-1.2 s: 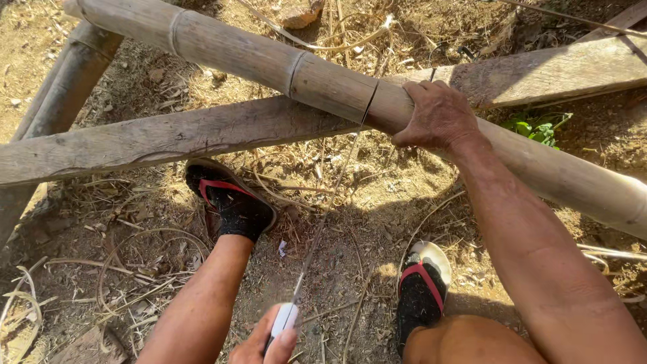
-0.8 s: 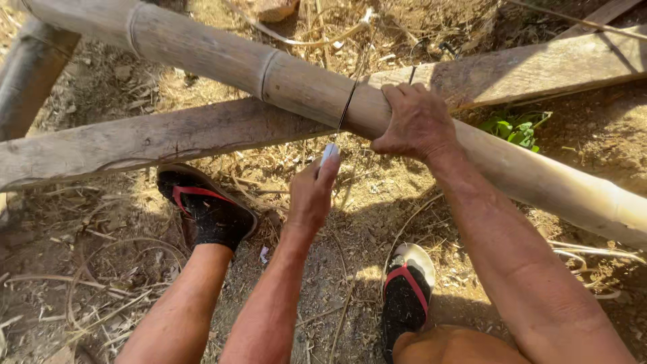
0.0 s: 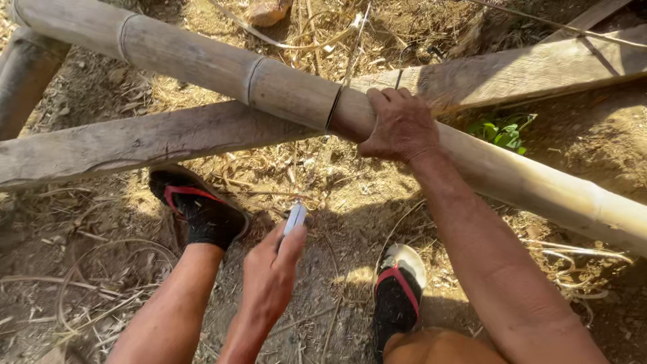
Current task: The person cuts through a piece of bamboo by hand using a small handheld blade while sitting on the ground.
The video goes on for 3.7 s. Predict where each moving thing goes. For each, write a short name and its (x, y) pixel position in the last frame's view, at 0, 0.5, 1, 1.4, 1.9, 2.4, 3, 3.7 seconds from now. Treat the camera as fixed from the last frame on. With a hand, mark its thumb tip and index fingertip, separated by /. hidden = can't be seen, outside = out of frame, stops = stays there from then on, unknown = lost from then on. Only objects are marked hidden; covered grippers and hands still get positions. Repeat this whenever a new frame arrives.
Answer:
small hand saw with white handle: (306, 192) (289, 253) (318, 178) (314, 174) (308, 202) (322, 169) (301, 171) (289, 231)
long pale bamboo pole: (352, 113) (356, 106) (360, 98) (360, 92) (361, 95) (363, 96) (370, 81) (368, 80)
left hand: (292, 228)/(295, 233) (297, 216)/(299, 216) (309, 212)/(313, 209) (307, 213)/(308, 206) (299, 217)/(299, 211) (317, 187)/(317, 189) (298, 187)/(301, 177) (282, 253)/(282, 247)
right hand: (368, 141)/(377, 95) (367, 140)/(378, 87) (374, 133)/(385, 87) (375, 134)/(385, 87) (375, 132)/(381, 81) (374, 130)/(382, 83) (384, 117)/(392, 71) (381, 116)/(390, 73)

